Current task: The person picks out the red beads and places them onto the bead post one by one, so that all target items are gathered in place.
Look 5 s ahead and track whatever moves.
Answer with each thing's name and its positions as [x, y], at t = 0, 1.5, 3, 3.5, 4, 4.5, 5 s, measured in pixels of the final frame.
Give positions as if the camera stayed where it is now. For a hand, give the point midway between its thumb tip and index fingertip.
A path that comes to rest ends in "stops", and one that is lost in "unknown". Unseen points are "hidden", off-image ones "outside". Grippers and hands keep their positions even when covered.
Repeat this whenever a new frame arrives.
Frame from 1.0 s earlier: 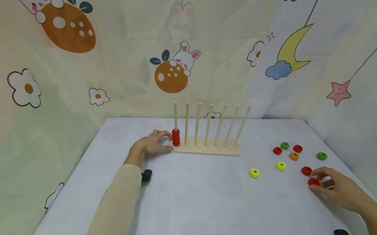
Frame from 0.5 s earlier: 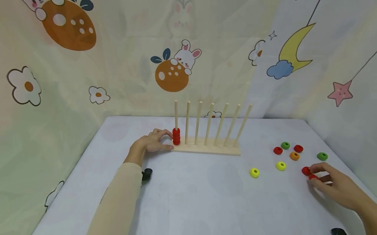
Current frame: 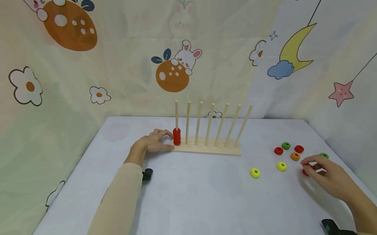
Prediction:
red bead: [307, 166] [282, 145] [257, 136] [247, 135] [239, 135] [233, 131] [225, 129]
right hand: [305, 168] [281, 147] [256, 139] [246, 138] [237, 137] [230, 134] [223, 131]

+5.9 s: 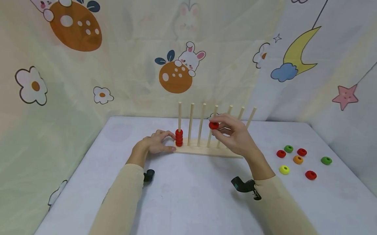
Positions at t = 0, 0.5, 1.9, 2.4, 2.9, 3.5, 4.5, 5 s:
red bead: [214, 125] [205, 123] [185, 108] [181, 102] [179, 128] stops
right hand: [213, 128] [204, 125] [182, 109] [178, 104] [176, 104] [186, 117] [210, 141] [219, 145]

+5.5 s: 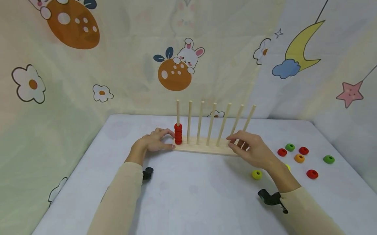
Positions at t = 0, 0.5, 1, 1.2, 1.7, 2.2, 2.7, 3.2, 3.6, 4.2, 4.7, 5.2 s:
right hand: [231, 145] [241, 148] [253, 148] [257, 150] [265, 151] [273, 155] [282, 158] [290, 163] [290, 166] [301, 166] [303, 171] [306, 176]

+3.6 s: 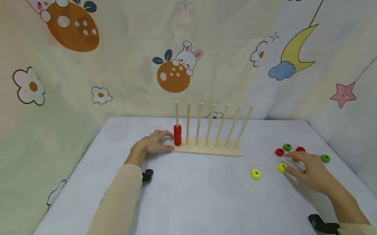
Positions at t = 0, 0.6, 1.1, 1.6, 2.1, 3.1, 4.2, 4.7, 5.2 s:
red bead: [309, 172] [309, 172] [309, 172] [304, 172] [306, 169] [289, 153] [270, 142] [258, 142] [251, 137]
right hand: [287, 165] [298, 165] [300, 170] [303, 174] [303, 167] [289, 155] [267, 144] [255, 144] [247, 139]

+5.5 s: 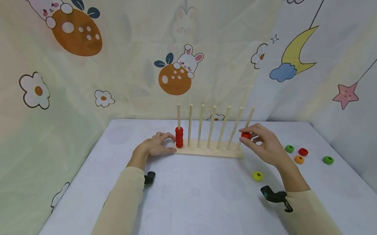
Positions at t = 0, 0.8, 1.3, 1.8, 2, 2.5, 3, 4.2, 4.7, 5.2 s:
red bead: [246, 135] [228, 129] [219, 126] [205, 121] [202, 121] [191, 118] [182, 106] [179, 126] stops
right hand: [243, 137] [224, 131] [214, 129] [200, 124] [196, 124] [186, 120] [178, 107] [175, 109] [177, 118] [187, 125]

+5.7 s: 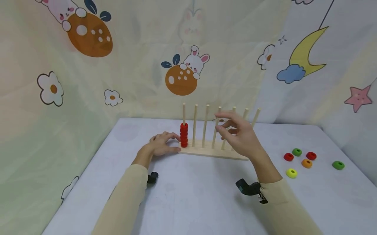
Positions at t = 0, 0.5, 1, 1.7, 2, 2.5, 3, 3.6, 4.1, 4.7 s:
right hand: [218, 123] [237, 128] [254, 135] [262, 141] [270, 140] [275, 144] [280, 146] [286, 151] [286, 155] [289, 157]

